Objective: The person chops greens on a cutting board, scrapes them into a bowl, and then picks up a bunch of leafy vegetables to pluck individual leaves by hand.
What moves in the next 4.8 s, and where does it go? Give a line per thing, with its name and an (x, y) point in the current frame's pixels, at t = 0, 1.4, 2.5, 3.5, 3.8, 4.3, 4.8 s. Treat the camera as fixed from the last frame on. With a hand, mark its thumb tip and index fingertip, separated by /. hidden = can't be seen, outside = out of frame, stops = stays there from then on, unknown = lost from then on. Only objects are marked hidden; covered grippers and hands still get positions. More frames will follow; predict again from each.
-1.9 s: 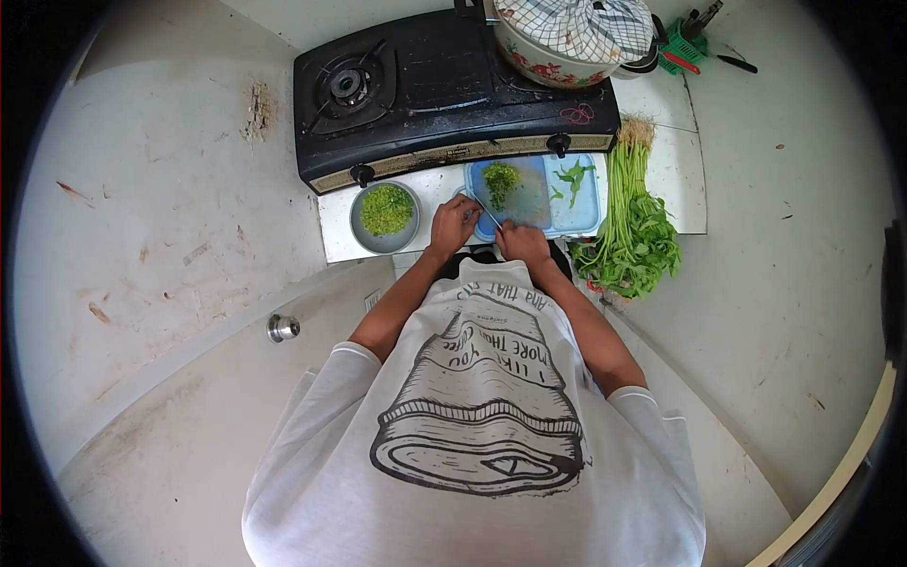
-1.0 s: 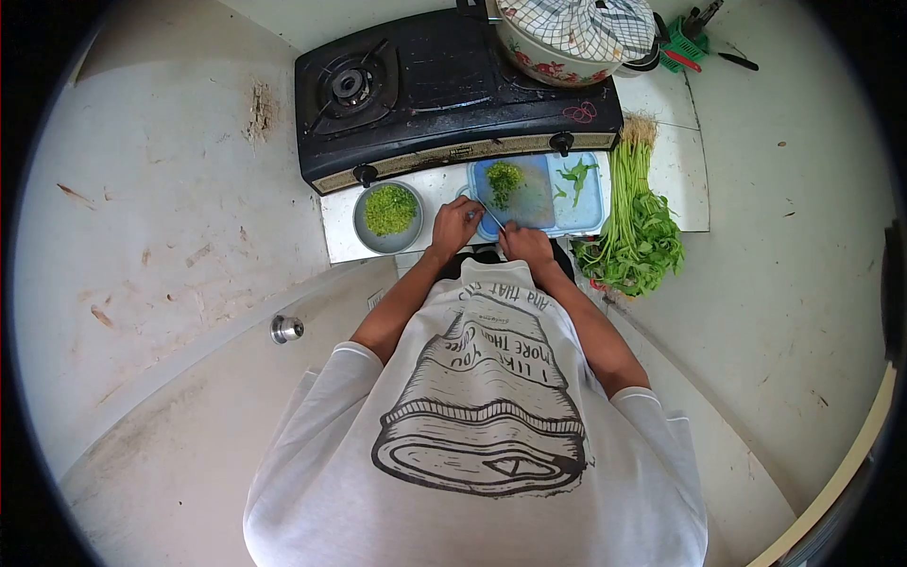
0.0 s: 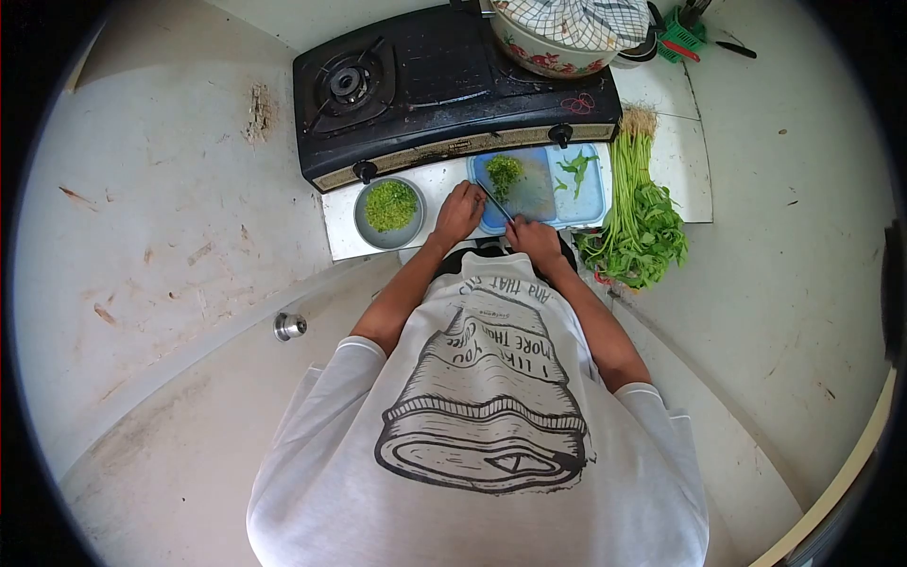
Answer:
red-handled kitchen knife: (505, 214) (504, 223) (505, 222) (511, 206) (514, 218) (524, 216) (527, 205)
left hand: (481, 202)/(481, 199) (485, 206)/(467, 201) (485, 207)/(468, 205) (475, 211)/(469, 203) (476, 205)/(473, 189) (476, 219)/(486, 191) (475, 221)/(482, 193)
right hand: (507, 226)/(521, 229) (506, 233)/(519, 231) (506, 232)/(518, 231) (511, 217)/(524, 216) (517, 230)/(529, 228) (526, 226)/(539, 226) (527, 215)/(540, 217)

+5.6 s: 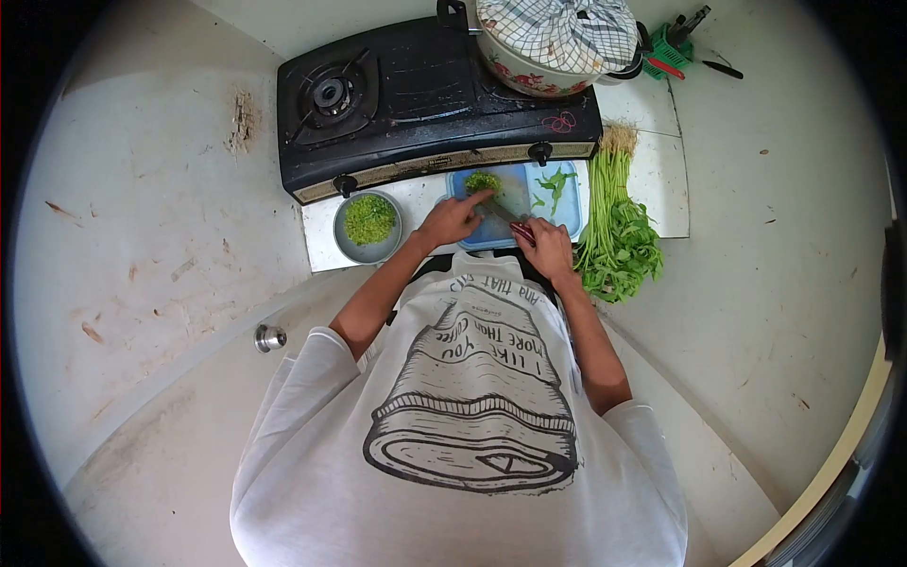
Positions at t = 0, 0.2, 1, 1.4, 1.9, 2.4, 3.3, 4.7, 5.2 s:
red-handled kitchen knife: (512, 221) (511, 221) (506, 214) (502, 232) (501, 207) (504, 212) (524, 207) (610, 230) (617, 256)
left hand: (479, 222)/(493, 191) (482, 228)/(500, 201) (465, 233)/(473, 198) (446, 243)/(455, 220) (446, 244)/(454, 226) (448, 240)/(450, 225) (491, 229)/(493, 199) (544, 204)/(554, 196) (552, 205)/(566, 206)
right hand: (518, 237)/(527, 231) (516, 237)/(525, 231) (510, 225)/(509, 240) (511, 244)/(521, 240) (513, 217)/(519, 208) (518, 222)/(522, 213) (537, 217)/(536, 204) (613, 242)/(608, 243) (617, 272)/(612, 272)

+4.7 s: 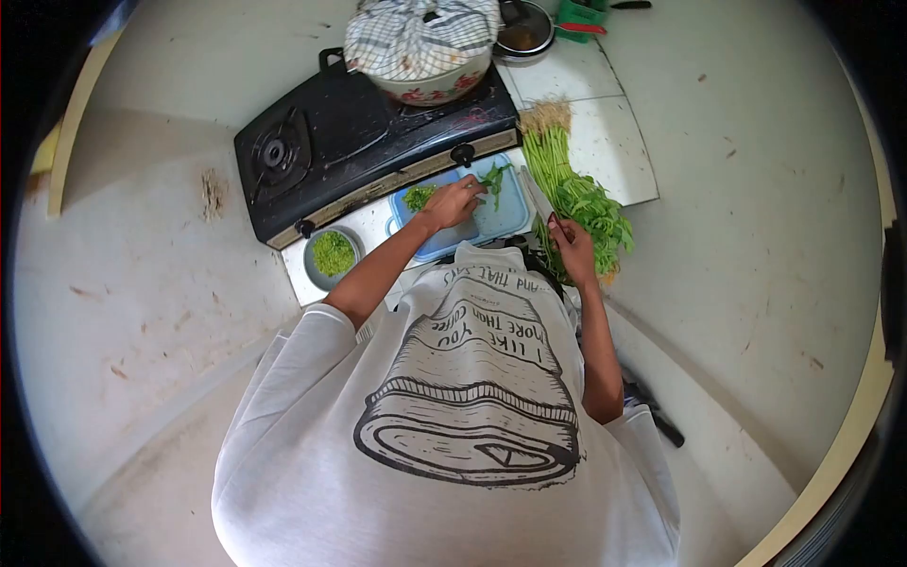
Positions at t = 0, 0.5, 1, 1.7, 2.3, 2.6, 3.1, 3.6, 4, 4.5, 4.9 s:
red-handled kitchen knife: (547, 211) (561, 237) (560, 232) (550, 208) (518, 182) (460, 193) (394, 215) (349, 203) (361, 190) (412, 181) (421, 198)
leafy green sprig: (490, 179) (503, 178) (502, 182) (489, 180) (433, 213) (424, 253) (381, 227) (351, 234) (367, 217) (417, 233) (428, 231)
left hand: (475, 203)/(484, 193) (491, 201)/(505, 198) (493, 200)/(500, 200) (485, 164)/(488, 160) (419, 203)/(422, 200) (411, 232)/(416, 229) (373, 222)/(380, 219) (343, 238)/(346, 219) (362, 226)/(365, 211) (403, 222)/(420, 223) (425, 238)/(424, 231)
right hand: (551, 223)/(550, 226) (562, 253)/(561, 254) (562, 247)/(560, 250) (553, 225)/(552, 223) (529, 203)/(528, 203) (477, 205)/(478, 196) (412, 224)/(413, 210) (347, 232)/(356, 225) (365, 219)/(372, 212) (423, 209)/(425, 202) (431, 219)/(433, 211)

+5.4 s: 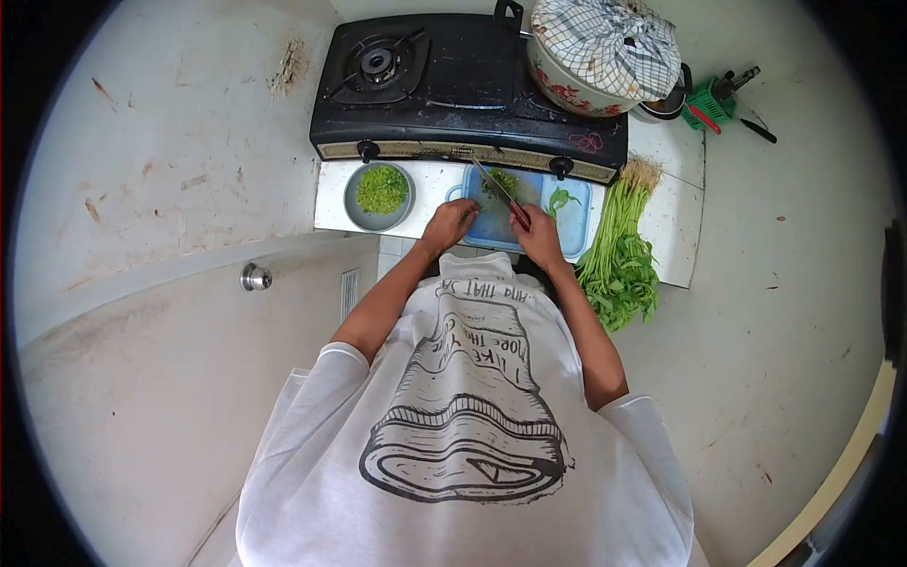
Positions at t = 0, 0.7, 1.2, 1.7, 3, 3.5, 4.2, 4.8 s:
red-handled kitchen knife: (509, 201) (502, 225) stops
right hand: (514, 220)/(517, 215) (507, 238)/(517, 235) (506, 247)/(514, 243) stops

